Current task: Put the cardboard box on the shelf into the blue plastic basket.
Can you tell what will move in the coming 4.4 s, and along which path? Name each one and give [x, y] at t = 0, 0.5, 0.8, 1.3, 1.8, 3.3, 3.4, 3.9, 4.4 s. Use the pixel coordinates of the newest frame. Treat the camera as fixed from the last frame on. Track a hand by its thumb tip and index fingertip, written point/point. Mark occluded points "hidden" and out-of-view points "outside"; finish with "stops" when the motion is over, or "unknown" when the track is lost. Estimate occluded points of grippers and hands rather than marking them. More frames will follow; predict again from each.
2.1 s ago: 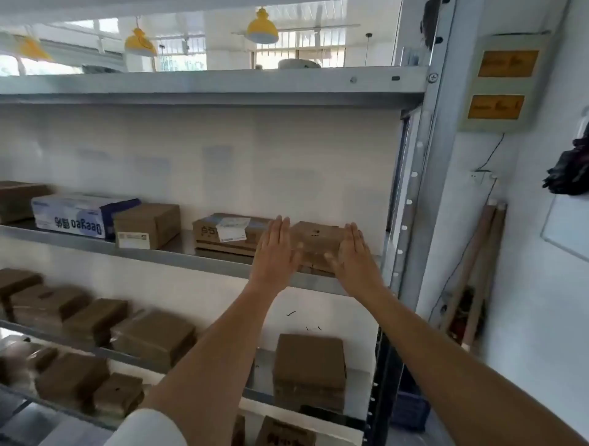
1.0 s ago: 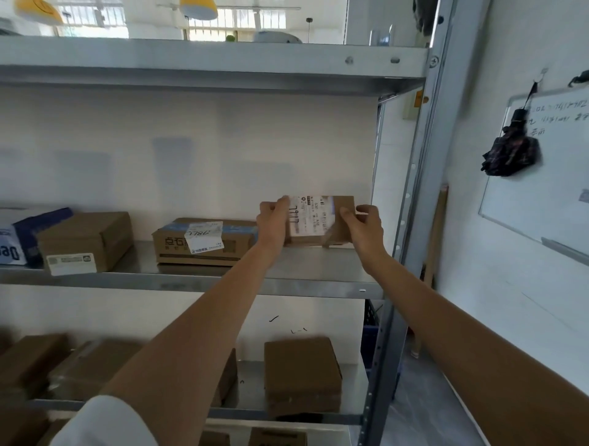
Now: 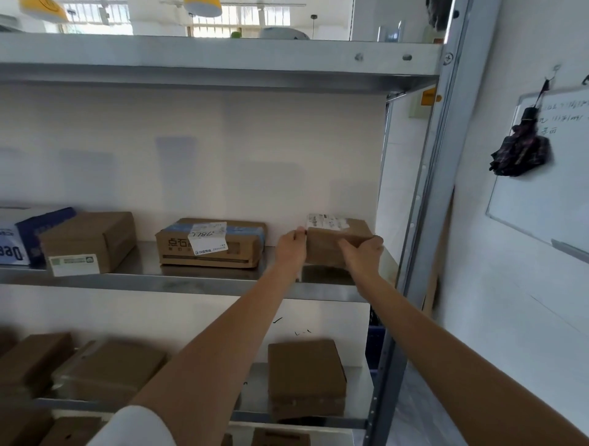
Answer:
flat cardboard box with blue tape: [212, 243] [212, 243] [212, 243] [204, 230] [217, 239] [242, 248] stops
brown cardboard box with wraparound label and handwritten number: [89, 243] [89, 243] [89, 243] [89, 243] [89, 243] [71, 221] [64, 221] [61, 223] [69, 193]
left hand: [299, 225]/[308, 235] [243, 217]/[247, 206] [164, 222]/[163, 208] [153, 236]/[161, 229] [160, 218]/[175, 226] [25, 207]/[57, 214] [23, 203]/[40, 212] [22, 197]/[42, 206] [52, 194]/[73, 196]
right hand: [338, 238]/[367, 236] [314, 226]/[326, 205] [238, 236]/[263, 218] [240, 244]/[257, 227] [251, 218]/[261, 224] [84, 197]/[86, 213] [81, 194]/[86, 209] [64, 199]/[115, 189] [34, 204]/[105, 215]

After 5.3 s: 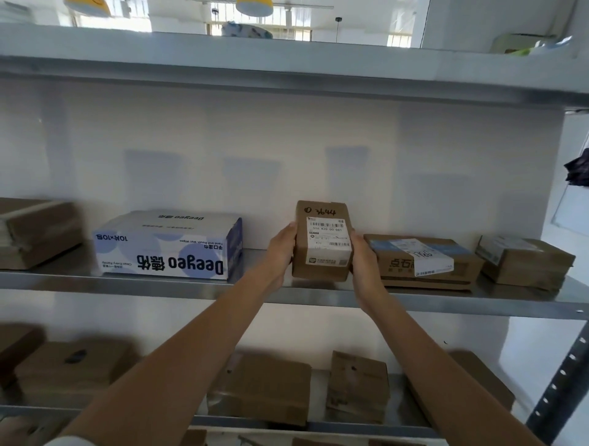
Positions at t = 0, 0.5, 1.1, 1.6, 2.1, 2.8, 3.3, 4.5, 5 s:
brown cardboard box with wraparound label and handwritten number: [322, 240] [306, 252] stops
white and blue Deeyeo box: [169, 245] [169, 245] [184, 245] [159, 209] [148, 216] [152, 260] [147, 235] [310, 306] outside
left hand: [294, 224]/[315, 230] [237, 216]/[250, 212] [104, 222]/[100, 216] [46, 182]/[81, 190] [37, 189]/[63, 189] [21, 185]/[37, 171] [37, 190]/[72, 201] [221, 249]/[242, 234] [492, 444]/[505, 431]
right hand: [351, 232]/[333, 232] [311, 213]/[325, 200] [209, 233]/[233, 232] [189, 204]/[201, 190] [186, 199]/[230, 205] [135, 267]/[148, 228] [185, 195]/[209, 189] [398, 335]/[382, 325] unknown

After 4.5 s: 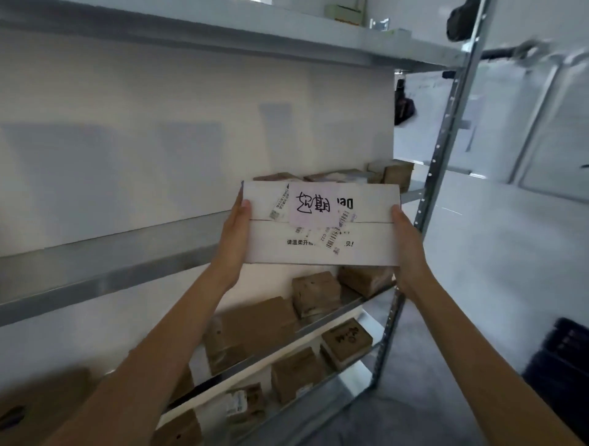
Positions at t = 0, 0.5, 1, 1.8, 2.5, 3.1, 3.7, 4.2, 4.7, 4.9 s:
white and blue Deeyeo box: [320, 223] [506, 284] outside outside outside outside outside [586, 370] [588, 367] outside
left hand: [246, 199]/[248, 186] [430, 248]/[430, 243] [521, 281]/[530, 282] outside outside outside outside [564, 354]/[553, 348] [569, 355]/[565, 343] outside/[586, 330]
right hand: [393, 208]/[378, 210] outside/[573, 287] outside outside outside outside outside outside outside outside

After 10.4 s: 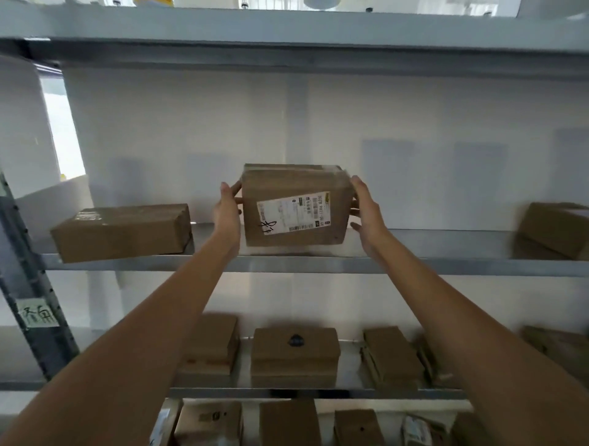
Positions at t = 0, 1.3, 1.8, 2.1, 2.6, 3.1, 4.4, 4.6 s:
large brown cardboard box with clear tape: [295, 205] [301, 224] [297, 225] [301, 226] [323, 224] stops
long brown cardboard box with handwritten paper note: [123, 233] [123, 233] [123, 233] [123, 233] [123, 233] [130, 231] [123, 194] [101, 186]
left hand: [224, 184]/[245, 183] [256, 197]/[262, 214] [254, 197]/[259, 215] [256, 197]/[264, 215] [139, 183]/[154, 182] [58, 221]/[81, 226] [69, 198]/[74, 195] [77, 196]/[93, 192]
right hand: [352, 179]/[337, 189] [340, 196]/[337, 209] [342, 201]/[343, 207] [341, 199]/[343, 206] [272, 178]/[298, 167] [148, 236]/[179, 227] [137, 208]/[175, 202] [111, 209]/[145, 202]

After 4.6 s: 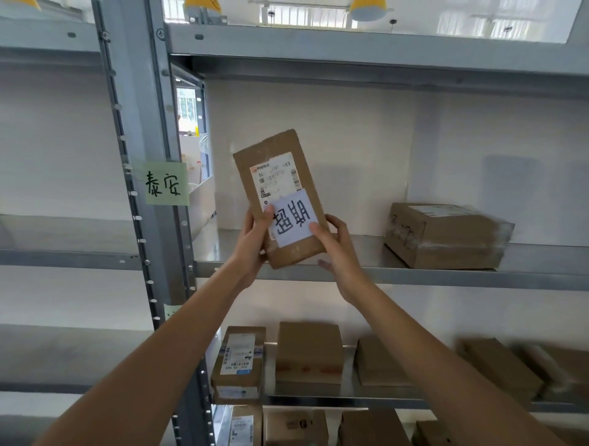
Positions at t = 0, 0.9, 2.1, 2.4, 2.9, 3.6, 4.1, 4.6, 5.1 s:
long brown cardboard box with handwritten paper note: [281, 199] [298, 213] outside outside outside outside outside hidden hidden
left hand: [274, 209]/[272, 204] [269, 208]/[275, 203] outside outside outside outside outside unknown
right hand: [310, 222]/[321, 215] [322, 208]/[332, 198] outside outside outside unknown

